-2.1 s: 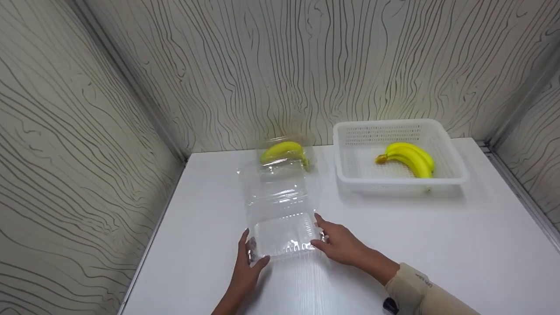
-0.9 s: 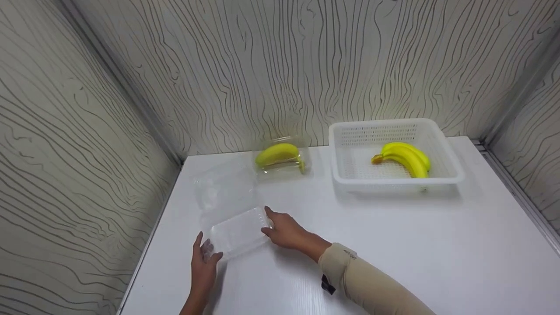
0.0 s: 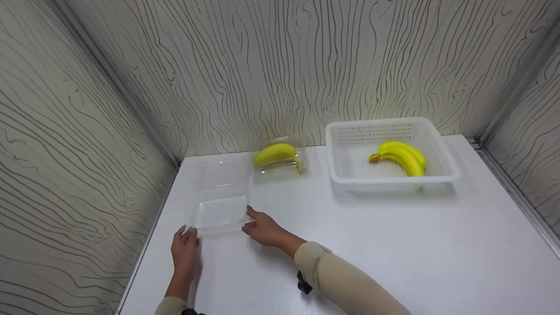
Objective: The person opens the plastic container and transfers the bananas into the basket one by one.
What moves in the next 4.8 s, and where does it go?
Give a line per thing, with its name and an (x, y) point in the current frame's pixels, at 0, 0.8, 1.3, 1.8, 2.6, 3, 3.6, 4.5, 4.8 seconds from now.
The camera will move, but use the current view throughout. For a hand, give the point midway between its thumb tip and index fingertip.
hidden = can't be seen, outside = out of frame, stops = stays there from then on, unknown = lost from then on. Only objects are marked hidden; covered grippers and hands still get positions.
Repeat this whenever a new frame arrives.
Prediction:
clear plastic clamshell container: (220, 205) (215, 198) (213, 196) (209, 190) stops
left hand: (195, 234) (188, 221) (187, 221) (188, 222) (249, 236) (268, 225) (260, 184) (265, 179) (266, 182)
right hand: (252, 224) (245, 223) (246, 217) (254, 220) (328, 222) (329, 216) (312, 181) stops

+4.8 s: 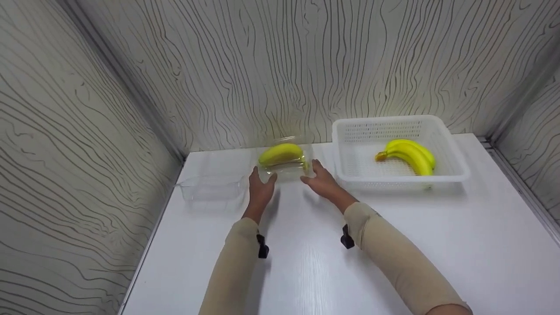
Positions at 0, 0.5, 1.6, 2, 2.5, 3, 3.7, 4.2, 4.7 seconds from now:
clear plastic clamshell container: (284, 159) (287, 170) (303, 201) (310, 211) (309, 212) (308, 207) (315, 223) (316, 229) (316, 230)
yellow banana bunch: (283, 153) (285, 163) (301, 193) (309, 203) (308, 204) (308, 198) (315, 214) (316, 221) (315, 220)
left hand: (271, 178) (271, 189) (281, 226) (286, 237) (286, 230) (294, 220) (297, 236) (296, 243) (297, 242)
right hand: (315, 175) (318, 190) (341, 234) (351, 242) (352, 232) (343, 214) (352, 232) (346, 237) (321, 240)

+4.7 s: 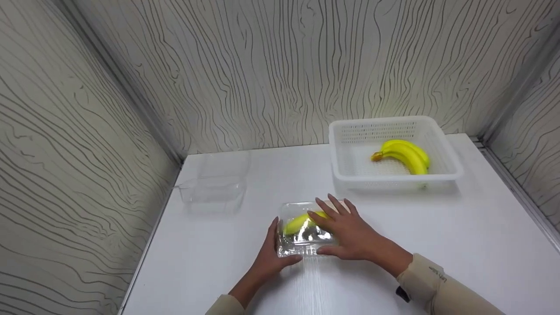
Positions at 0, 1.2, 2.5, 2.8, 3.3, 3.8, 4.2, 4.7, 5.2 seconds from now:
right hand: (319, 239) (315, 241) (315, 237) (316, 238) (323, 242) (324, 237) (325, 233) (325, 234) (330, 227)

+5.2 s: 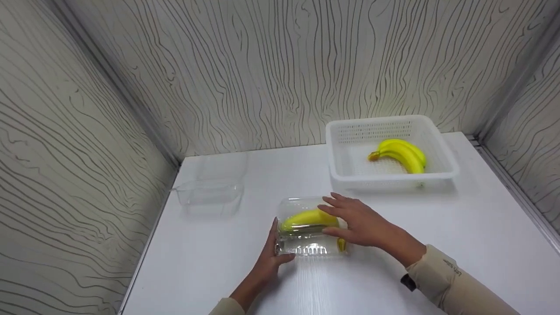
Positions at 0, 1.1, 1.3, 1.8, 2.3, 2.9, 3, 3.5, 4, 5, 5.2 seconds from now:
right hand: (327, 227) (336, 185) (339, 174) (340, 155) (343, 154) (347, 167) (344, 174) (322, 219) (318, 232) (321, 226) (320, 224)

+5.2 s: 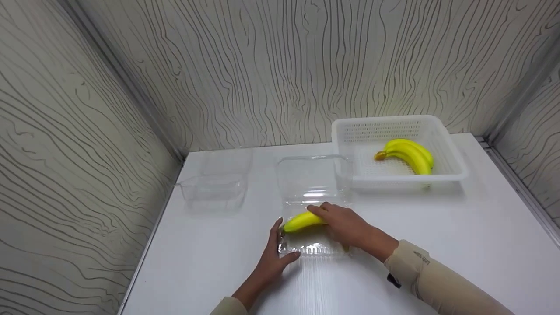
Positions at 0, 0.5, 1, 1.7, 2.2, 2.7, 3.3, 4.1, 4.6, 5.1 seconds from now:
yellow banana bunch: (316, 217) (317, 213) (322, 199) (357, 165) (379, 132) (374, 127) (368, 139) (362, 150) stops
right hand: (323, 223) (321, 219) (331, 206) (365, 172) (392, 139) (388, 133) (381, 146) (372, 157) stops

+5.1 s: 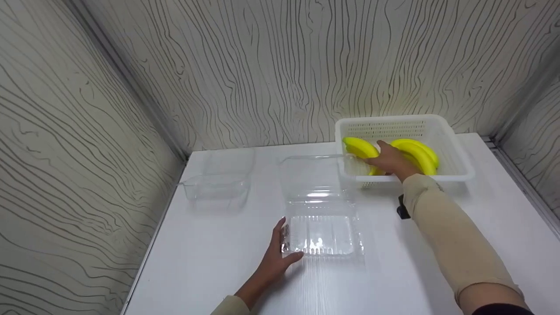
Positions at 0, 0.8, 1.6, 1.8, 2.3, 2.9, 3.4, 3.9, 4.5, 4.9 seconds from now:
clear plastic clamshell container: (319, 220) (319, 220) (320, 220) (319, 220) (320, 220) (316, 218) (306, 215) (297, 203) (291, 188) (288, 185)
right hand: (376, 158) (377, 144) (365, 208) (360, 224) (355, 237) (351, 234) (340, 226) (329, 213) (321, 197) (318, 194)

